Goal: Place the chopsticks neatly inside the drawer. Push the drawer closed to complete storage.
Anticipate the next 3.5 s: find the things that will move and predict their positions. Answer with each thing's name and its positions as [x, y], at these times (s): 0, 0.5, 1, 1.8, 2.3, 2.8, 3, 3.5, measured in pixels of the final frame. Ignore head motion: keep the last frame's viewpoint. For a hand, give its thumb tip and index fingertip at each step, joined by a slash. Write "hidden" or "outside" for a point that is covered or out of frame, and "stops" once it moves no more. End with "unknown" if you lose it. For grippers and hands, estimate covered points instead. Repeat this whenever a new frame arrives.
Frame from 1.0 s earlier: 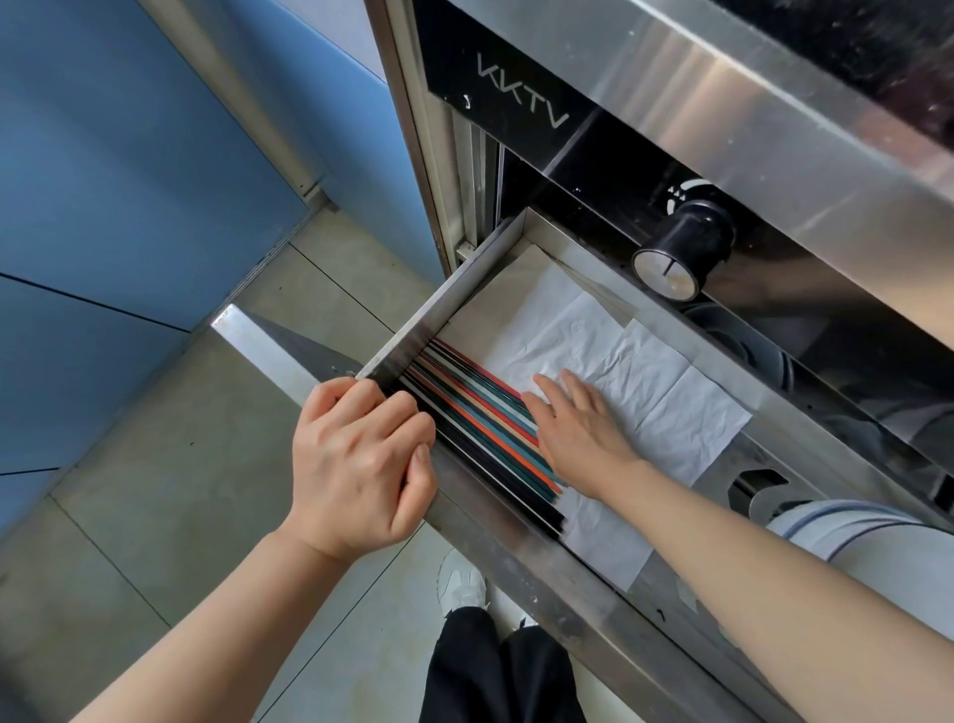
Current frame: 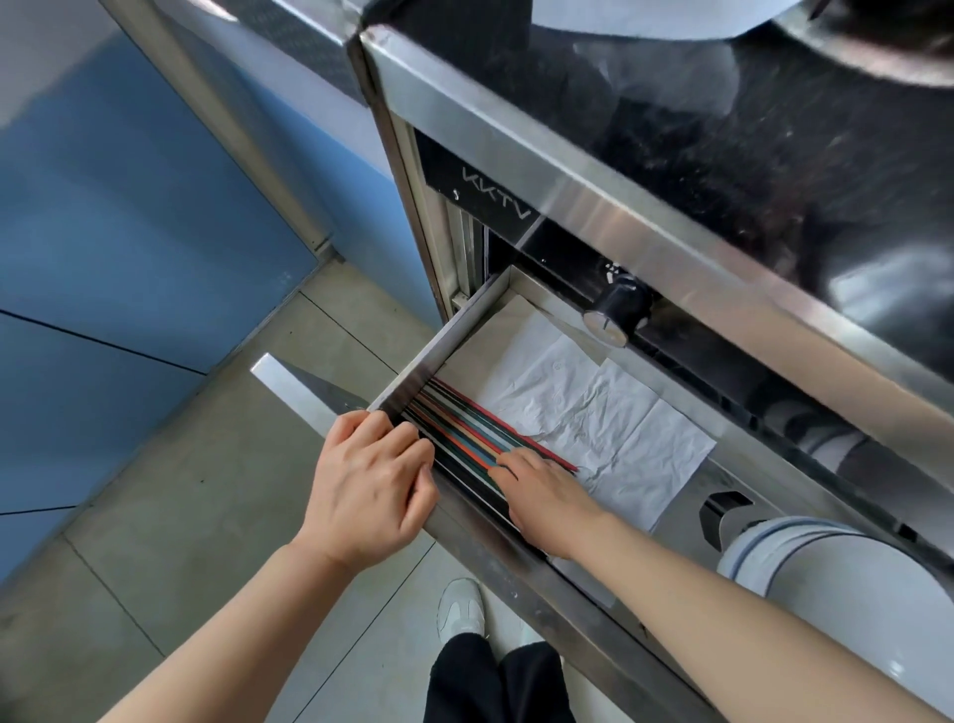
bunch of colored chopsticks: [471, 440] [488, 454] stops
stainless steel drawer: [656, 514] [656, 514] [656, 514] [671, 525] [673, 520] [686, 485] [690, 471] [691, 444]
left hand: [416, 453]/[406, 474] [432, 459]/[410, 485] [430, 457]/[417, 476] [459, 537]/[449, 553] [462, 509]/[474, 526] [529, 433]/[539, 445] [554, 396]/[561, 408] [594, 359]/[602, 364]
right hand: [518, 497]/[494, 467] [564, 517]/[552, 500] [558, 545]/[544, 532] [643, 687]/[629, 685] [664, 676]/[645, 674] [721, 572]/[711, 567] [745, 565]/[752, 543] [779, 536]/[749, 499]

